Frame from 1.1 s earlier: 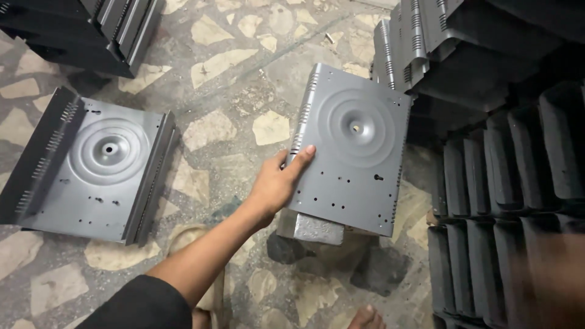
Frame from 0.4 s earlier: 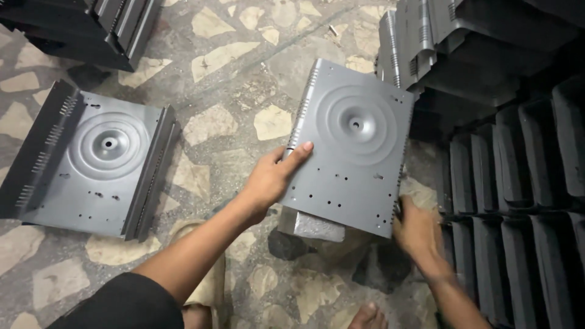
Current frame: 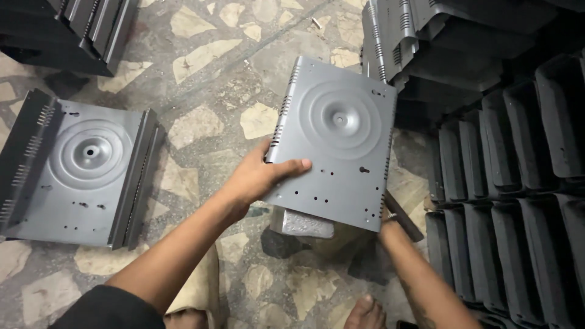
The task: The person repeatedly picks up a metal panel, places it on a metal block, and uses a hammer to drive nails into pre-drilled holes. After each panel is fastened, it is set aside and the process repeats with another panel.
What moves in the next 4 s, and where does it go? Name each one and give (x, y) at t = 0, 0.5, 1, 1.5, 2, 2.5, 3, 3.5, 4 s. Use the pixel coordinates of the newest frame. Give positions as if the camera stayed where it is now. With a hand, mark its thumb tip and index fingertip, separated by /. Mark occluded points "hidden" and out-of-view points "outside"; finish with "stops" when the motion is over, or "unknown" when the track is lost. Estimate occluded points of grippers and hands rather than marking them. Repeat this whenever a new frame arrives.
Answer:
gray perforated metal panel: (333, 144) (289, 125) (290, 107) (291, 102) (289, 102) (298, 114) (299, 114) (294, 107) (293, 96)
hammer with dark handle: (400, 214) (400, 214) (400, 214) (400, 214) (400, 214) (400, 214) (400, 214) (373, 177) (453, 137)
left hand: (308, 163)/(290, 145) (268, 149)/(245, 137) (274, 122)/(242, 122) (272, 112)/(244, 120) (261, 118)/(251, 130) (264, 130)/(256, 128) (266, 130)/(255, 125) (263, 123)/(253, 129) (265, 110)/(254, 114)
right hand: (361, 197)/(354, 189) (357, 194)/(361, 184) (368, 180)/(373, 171) (337, 193)/(338, 184) (364, 164)/(346, 156) (351, 196)/(351, 182) (349, 195)/(351, 181) (367, 185)/(382, 169) (432, 174)/(416, 156)

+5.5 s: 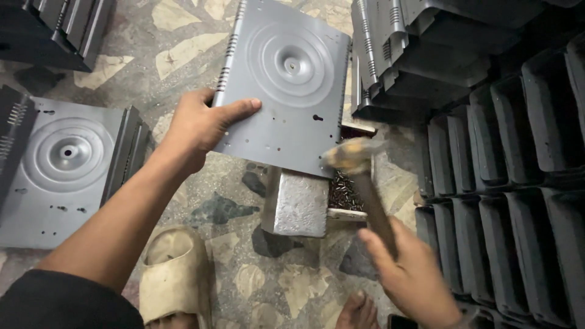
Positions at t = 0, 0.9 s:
hammer with dark handle: (367, 190) (367, 178)
right hand: (366, 236)/(370, 240) (368, 201)/(383, 194)

